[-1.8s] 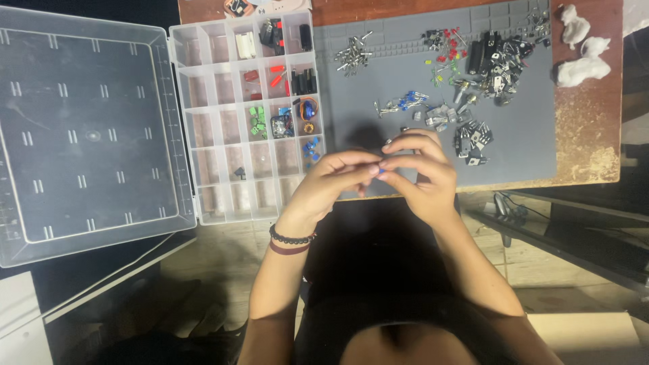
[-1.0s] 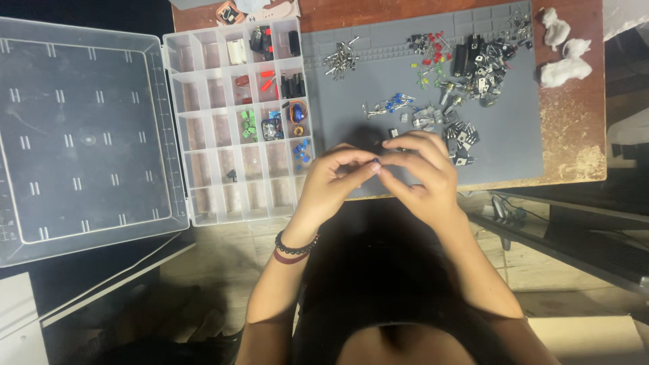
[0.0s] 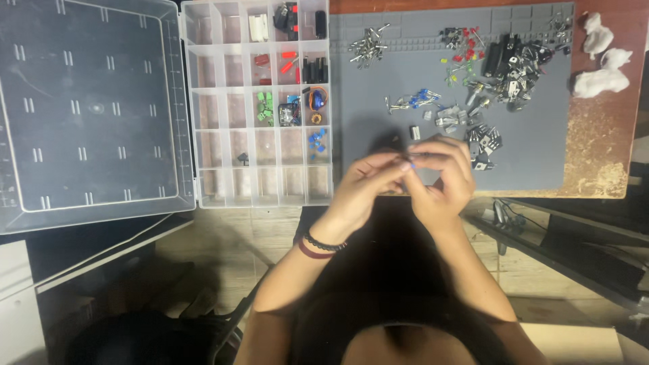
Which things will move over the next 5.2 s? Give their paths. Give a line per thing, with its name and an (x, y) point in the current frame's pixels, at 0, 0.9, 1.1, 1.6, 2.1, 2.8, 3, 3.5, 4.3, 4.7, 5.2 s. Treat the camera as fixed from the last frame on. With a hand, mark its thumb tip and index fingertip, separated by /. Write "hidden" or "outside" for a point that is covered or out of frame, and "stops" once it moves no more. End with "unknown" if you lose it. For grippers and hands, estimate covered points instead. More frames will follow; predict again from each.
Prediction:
small blue capacitor: (408, 160) (380, 173) (379, 177) (320, 133) (324, 133) hidden hidden hidden hidden hidden hidden
tiny blue-gray electronic component: hidden hidden hidden hidden hidden (456, 122) (465, 127) (419, 130) (383, 137) (388, 144) (389, 150)
left hand: (407, 168)/(411, 159) (379, 174)/(383, 165) (376, 178)/(382, 169) (321, 140)/(317, 133) (325, 138)/(319, 129) (362, 142)/(363, 138) (381, 146)/(383, 143) (407, 141)/(414, 125) (377, 140)/(380, 134) (381, 148)/(382, 143) (385, 153)/(388, 138)
right hand: (399, 155)/(408, 160) (384, 174)/(371, 159) (380, 174)/(376, 166) (439, 147)/(440, 149) (468, 136)/(470, 133) (462, 121)/(464, 121) (468, 124)/(471, 122) (423, 124)/(432, 112) (392, 139)/(390, 136) (397, 146)/(393, 141) (390, 149)/(391, 152)

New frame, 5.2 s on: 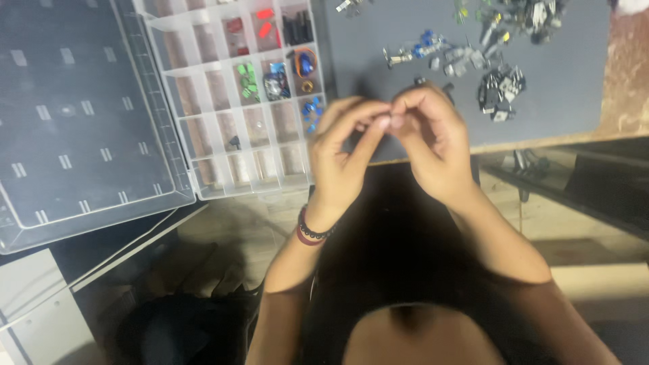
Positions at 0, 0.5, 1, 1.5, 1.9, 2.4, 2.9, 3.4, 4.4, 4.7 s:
tiny blue-gray electronic component: (390, 115) (380, 114) (372, 127) (373, 128) (358, 133) (315, 115) hidden hidden hidden hidden
white rectangular connector: (422, 85) (422, 85) (422, 85) (422, 85) (422, 85) (422, 85) (422, 85) (422, 85) (421, 109) (389, 111)
left hand: (386, 119)/(388, 101) (376, 117)/(376, 115) (370, 128)/(371, 124) (366, 136)/(365, 125) (348, 136)/(350, 128) (313, 119)/(312, 122) (308, 120)/(314, 114) (414, 102)/(416, 84) (413, 107)/(418, 83) (374, 109)/(386, 90)
right hand: (392, 112)/(394, 116) (384, 115)/(381, 109) (371, 125)/(373, 124) (377, 126)/(376, 126) (364, 134)/(362, 132) (369, 129)/(369, 132) (447, 89)/(445, 88) (497, 74)/(501, 74) (423, 120)/(433, 93) (387, 115)/(388, 101)

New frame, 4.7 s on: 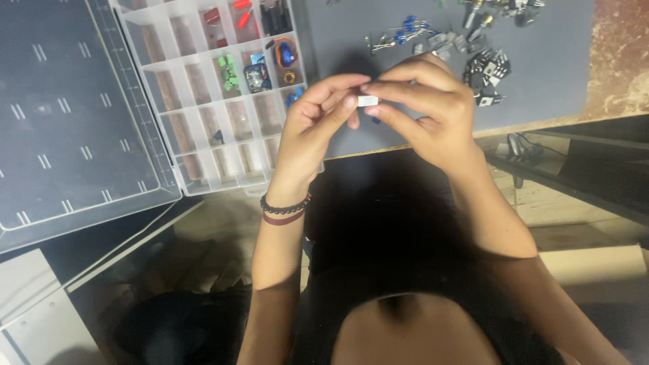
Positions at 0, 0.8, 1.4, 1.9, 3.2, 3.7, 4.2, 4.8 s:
white rectangular connector: (368, 100) (352, 97) (358, 103) (368, 105) (387, 87) (373, 79) (370, 79) (358, 96)
left hand: (352, 99)/(365, 79) (347, 96)/(355, 74) (356, 100)/(351, 72) (369, 106)/(373, 87) (375, 86)/(384, 72) (378, 88)/(371, 69) (376, 100)/(365, 68) (357, 92)/(361, 66)
right hand: (366, 105)/(365, 91) (347, 95)/(344, 87) (348, 103)/(351, 96) (354, 105)/(357, 99) (375, 88)/(381, 79) (378, 77)/(381, 69) (363, 85)/(377, 73) (349, 98)/(352, 85)

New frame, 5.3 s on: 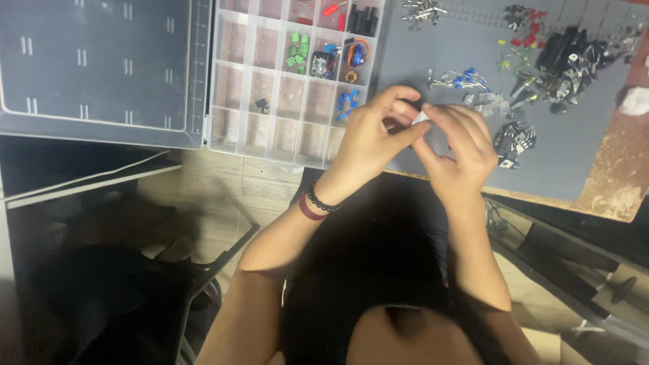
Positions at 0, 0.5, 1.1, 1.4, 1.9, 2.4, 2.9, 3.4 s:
white rectangular connector: (421, 119) (421, 124) (425, 117) (432, 116) (430, 112) (431, 107) (438, 111) (424, 130)
left hand: (425, 128)/(419, 97) (436, 137)/(430, 100) (434, 130)/(427, 91) (434, 118)/(441, 94) (430, 127)/(430, 89) (431, 121)/(433, 98) (438, 123)/(440, 92) (438, 127)/(442, 96)
right hand: (423, 117)/(424, 110) (422, 117)/(425, 116) (428, 115)/(430, 113) (421, 114)/(440, 108) (429, 113)/(434, 112) (426, 114)/(433, 111) (431, 116)/(438, 110) (416, 128)/(433, 114)

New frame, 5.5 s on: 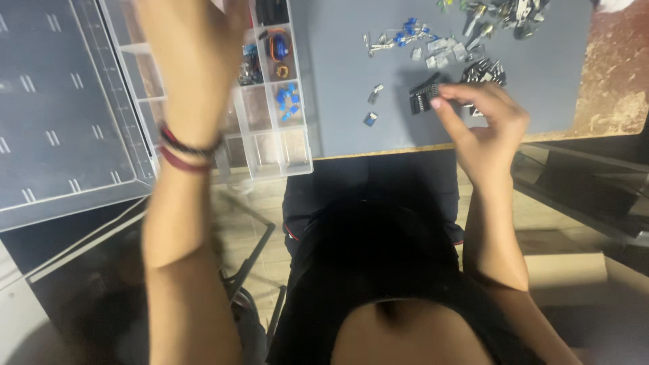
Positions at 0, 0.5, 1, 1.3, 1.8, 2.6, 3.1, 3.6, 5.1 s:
dark blue square trimmer: (370, 119) (369, 125) (383, 116) (380, 112) (388, 112) (374, 116) (372, 124) (378, 114) (382, 106)
right hand: (433, 98)/(438, 93) (368, 128)/(382, 112) (383, 121)/(389, 119) (385, 113)/(389, 109) (394, 108)/(392, 109) (372, 118)/(374, 110) (375, 128)/(374, 119) (383, 115)/(382, 106) (382, 109)/(373, 103)

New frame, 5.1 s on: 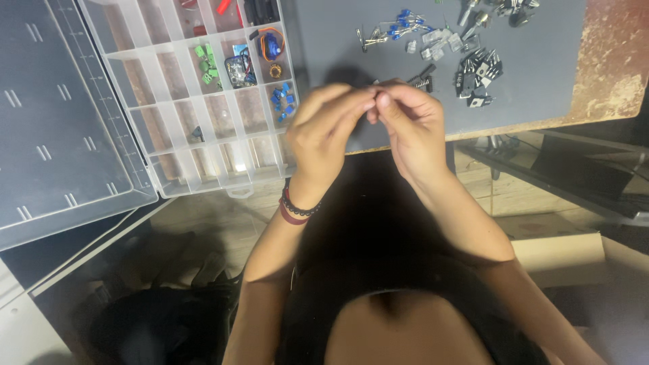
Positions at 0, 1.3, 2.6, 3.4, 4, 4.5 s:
dark blue square trimmer: (376, 95) (367, 104) (373, 98) (360, 101) (368, 103) hidden
left hand: (368, 99)/(370, 91) (359, 109)/(365, 102) (371, 107)/(368, 99) (360, 102)/(357, 98) (364, 105)/(371, 96) (364, 114)/(374, 104)
right hand: (377, 98)/(367, 93) (366, 102)/(366, 94) (378, 86)/(375, 97) (362, 105)/(359, 92) (368, 100)/(364, 87) (365, 99)/(361, 104)

